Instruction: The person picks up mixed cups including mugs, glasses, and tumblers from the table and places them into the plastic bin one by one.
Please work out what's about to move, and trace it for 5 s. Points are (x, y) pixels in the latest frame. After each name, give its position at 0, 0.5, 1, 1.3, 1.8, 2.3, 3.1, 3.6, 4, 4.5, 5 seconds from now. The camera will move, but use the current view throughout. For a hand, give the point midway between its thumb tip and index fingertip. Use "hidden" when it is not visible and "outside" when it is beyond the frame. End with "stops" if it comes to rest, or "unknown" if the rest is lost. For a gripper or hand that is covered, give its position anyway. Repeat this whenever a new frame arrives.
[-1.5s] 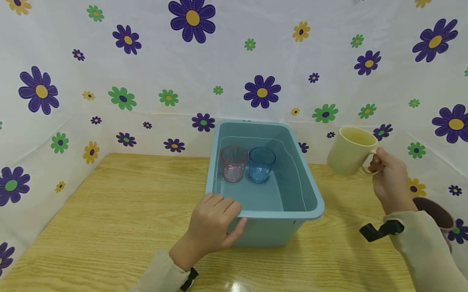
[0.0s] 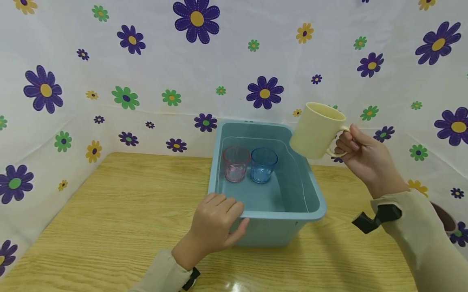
pale yellow mug: (317, 131) (296, 125) (273, 131) (263, 138) (252, 144) (245, 151) (238, 165) (239, 171) (239, 177) (237, 186) (234, 183)
right hand: (337, 130) (318, 120) (292, 121) (283, 127) (269, 131) (262, 139) (250, 147) (247, 155) (247, 163) (244, 173) (241, 181)

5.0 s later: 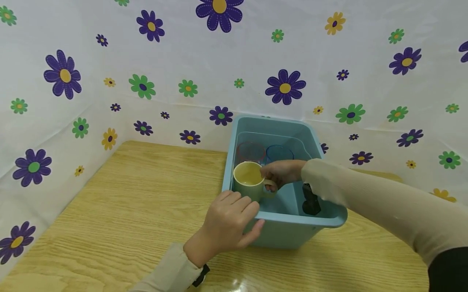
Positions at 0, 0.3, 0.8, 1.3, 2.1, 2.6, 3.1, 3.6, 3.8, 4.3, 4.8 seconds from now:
right hand: (255, 179) (255, 181) (255, 182) (254, 189) (250, 204) (245, 203) (249, 184) (255, 168) (267, 166) (316, 165) (372, 179)

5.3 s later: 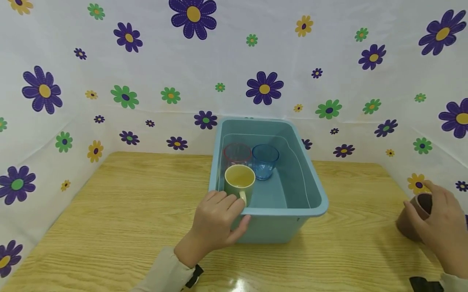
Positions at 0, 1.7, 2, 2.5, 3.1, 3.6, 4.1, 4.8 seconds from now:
mauve-brown mug: (418, 217) (429, 217) (430, 218) (425, 217) (401, 211) (391, 192) (377, 177) (356, 159)
right hand: (399, 184) (418, 226) (419, 226) (418, 227) (407, 219) (400, 201) (393, 183) (376, 157)

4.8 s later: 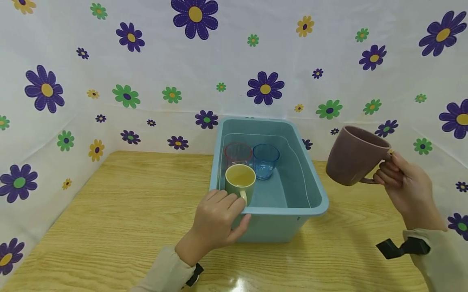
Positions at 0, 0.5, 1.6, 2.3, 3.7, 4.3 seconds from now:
mauve-brown mug: (357, 156) (341, 142) (287, 144) (269, 162) (268, 174) hidden
right hand: (376, 157) (363, 140) (303, 131) (281, 149) (270, 169) unknown

